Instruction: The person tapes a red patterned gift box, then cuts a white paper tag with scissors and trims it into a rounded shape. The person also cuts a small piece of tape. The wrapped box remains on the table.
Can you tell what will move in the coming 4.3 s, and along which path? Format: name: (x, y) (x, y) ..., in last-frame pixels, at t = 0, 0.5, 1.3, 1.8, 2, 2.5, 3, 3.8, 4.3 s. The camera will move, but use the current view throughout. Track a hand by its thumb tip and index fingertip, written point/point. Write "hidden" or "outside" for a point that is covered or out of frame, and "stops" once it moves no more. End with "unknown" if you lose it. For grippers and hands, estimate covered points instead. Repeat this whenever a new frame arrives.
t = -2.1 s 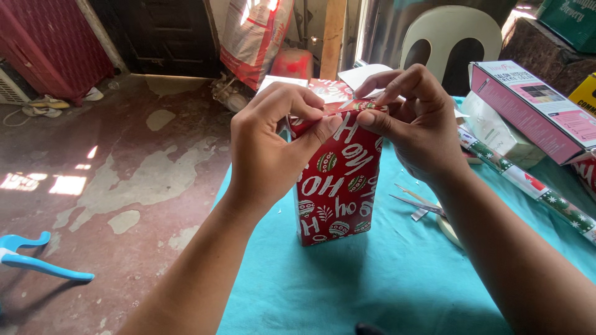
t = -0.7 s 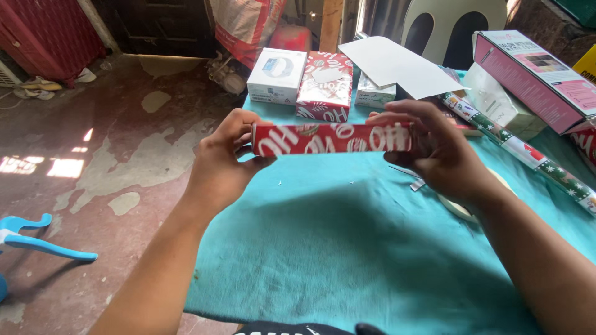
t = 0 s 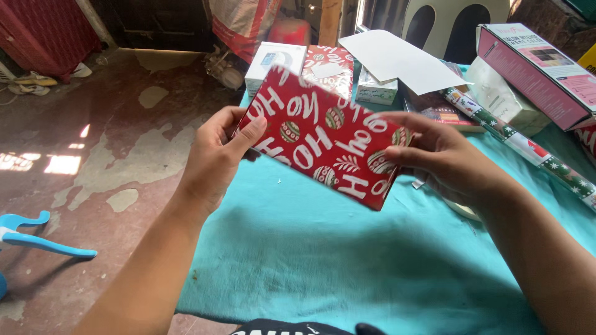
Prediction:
red patterned gift box: (323, 137) (320, 174) (328, 172) (325, 169) (326, 172) (326, 172) (322, 175) (315, 145) (321, 162)
left hand: (261, 121)/(264, 120) (247, 137)/(248, 138) (297, 129)/(283, 123) (350, 177)/(339, 137) (334, 139)/(322, 102) (288, 117)/(292, 100) (300, 124)/(301, 121) (262, 101)/(289, 103) (269, 99)/(261, 99)
right hand: (393, 151)/(375, 125) (383, 164)/(373, 167) (374, 139)/(349, 127) (382, 133)/(361, 125) (384, 131)/(366, 127) (363, 171)/(357, 123) (341, 238)/(326, 159) (350, 202)/(326, 176) (338, 228)/(320, 183)

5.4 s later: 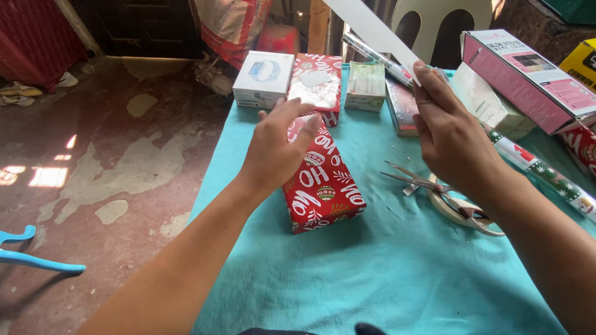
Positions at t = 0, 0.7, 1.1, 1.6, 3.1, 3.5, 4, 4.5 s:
white paper sheet: (374, 33) (216, 78) (223, 102) (229, 95) (313, 86) (310, 97) (307, 96) (305, 90)
white-handled scissors: (441, 190) (449, 190) (447, 192) (465, 121) (411, 132) (403, 134) (404, 131) (406, 123)
left hand: (322, 122)/(316, 106) (233, 134)/(240, 124) (234, 140)/(237, 124) (248, 132)/(253, 119) (304, 145)/(311, 150) (304, 149)/(307, 151) (277, 136)/(273, 123) (203, 125)/(187, 112)
right hand: (418, 119)/(415, 86) (472, 211)/(460, 191) (478, 215)/(455, 176) (463, 157)/(470, 114) (373, 157)/(386, 124) (367, 160)/(381, 128) (357, 151)/(371, 129) (362, 148)/(379, 124)

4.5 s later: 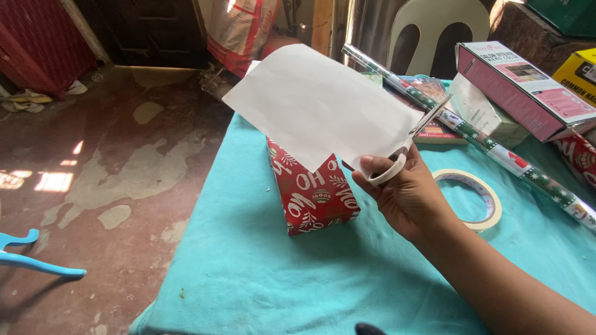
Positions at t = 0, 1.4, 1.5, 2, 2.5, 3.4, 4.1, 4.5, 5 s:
white paper sheet: (319, 105) (333, 105) (313, 101) (289, 110) (306, 119) (293, 123) (337, 92) (329, 100) (342, 125)
white-handled scissors: (410, 138) (423, 147) (421, 149) (393, 146) (419, 142) (400, 149) (439, 132) (447, 136) (440, 133)
left hand: (218, 133)/(204, 120) (317, 141)/(324, 144) (303, 136)/(309, 135) (291, 146)/(299, 147) (300, 161)/(303, 171) (283, 168)/(291, 174) (348, 139)/(352, 136) (321, 148)/(325, 141) (317, 169)/(321, 164)
right hand: (368, 160)/(383, 139) (382, 165)/(391, 144) (384, 165)/(393, 141) (382, 163)/(375, 157) (383, 174)/(394, 152) (366, 178)/(373, 161) (393, 160)/(408, 144) (404, 155)/(418, 138) (400, 159)/(413, 135)

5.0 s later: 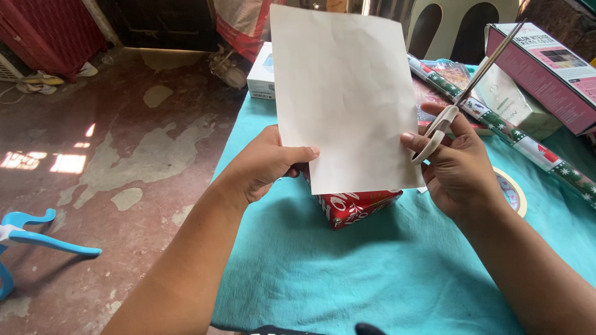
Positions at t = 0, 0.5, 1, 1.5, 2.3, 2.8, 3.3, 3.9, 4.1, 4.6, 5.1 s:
white paper sheet: (345, 100) (354, 87) (285, 12) (353, 37) (316, 33) (285, 39) (340, 44) (347, 48) (349, 44) (340, 44) (280, 35)
white-handled scissors: (454, 107) (468, 101) (388, 124) (388, 128) (384, 136) (418, 121) (384, 133) (379, 136) (378, 137) (379, 137) (402, 122)
left hand: (317, 151)/(321, 145) (329, 150)/(332, 144) (317, 57)/(319, 42) (346, 90)/(347, 65) (327, 79)/(325, 61) (333, 91)/(333, 87) (323, 88)/(327, 87) (343, 105)/(340, 86) (349, 104)/(344, 81) (348, 102)/(342, 80) (302, 76)/(300, 64)
right hand: (409, 137)/(424, 110) (418, 129)/(438, 101) (396, 150)/(366, 149) (403, 148)/(363, 147) (395, 151)/(374, 165) (415, 129)/(380, 138) (403, 151)/(367, 164) (394, 152)/(373, 174) (393, 150)/(364, 169) (389, 150)/(362, 168) (414, 132)/(375, 142)

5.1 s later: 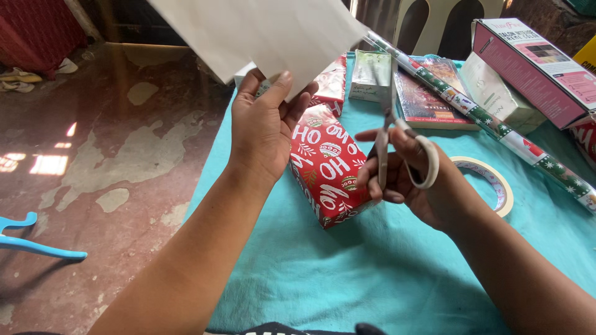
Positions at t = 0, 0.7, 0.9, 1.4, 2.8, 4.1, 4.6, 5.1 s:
white paper sheet: (265, 31) (366, 61) (356, 66) (346, 65) (335, 49) (264, 21) (292, 30) (322, 42)
white-handled scissors: (389, 119) (487, 100) (483, 101) (469, 103) (370, 136) (405, 115) (414, 109) (356, 146)
left hand: (288, 73)/(287, 60) (343, 111)/(345, 109) (349, 116)/(344, 120) (349, 115)/(352, 120) (330, 100)/(329, 87) (277, 79)/(268, 55) (278, 76)/(274, 54) (315, 88)/(315, 73)
right hand: (401, 128)/(363, 139) (423, 115)/(433, 104) (417, 119)/(430, 107) (411, 123)/(424, 112) (388, 154)/(362, 172) (394, 127)/(372, 131) (418, 115)/(378, 126) (363, 161)/(350, 179)

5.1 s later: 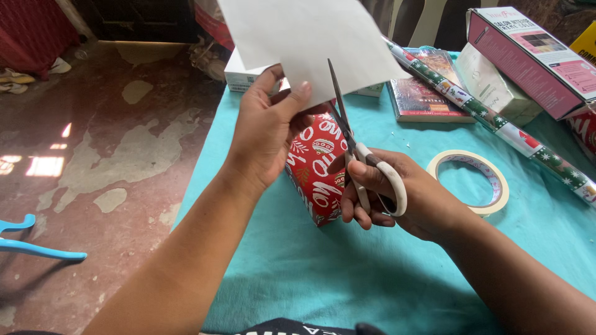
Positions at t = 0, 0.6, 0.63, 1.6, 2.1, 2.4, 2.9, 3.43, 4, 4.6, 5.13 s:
white paper sheet: (312, 35) (325, 46) (326, 46) (319, 44) (316, 42) (319, 43) (327, 44) (328, 45) (330, 48) (343, 57) (343, 57)
white-handled scissors: (350, 141) (357, 136) (357, 136) (358, 133) (356, 137) (358, 135) (361, 134) (359, 135) (358, 135) (364, 133) (363, 134)
left hand: (307, 83)/(307, 68) (324, 95)/(325, 77) (324, 96)/(325, 78) (323, 94)/(325, 85) (322, 94)/(325, 83) (324, 94)/(327, 83) (327, 95)/(330, 85) (326, 96)/(329, 80) (331, 100)/(338, 95) (341, 109)/(347, 111) (341, 109)/(349, 108)
right hand: (357, 157)/(345, 175) (370, 148)/(351, 176) (370, 148)/(351, 176) (365, 149)/(350, 171) (363, 153)/(351, 176) (365, 149)/(353, 175) (369, 146)/(351, 169) (360, 161)/(344, 169) (358, 160)/(346, 171) (364, 154)/(344, 158) (357, 159)/(342, 163)

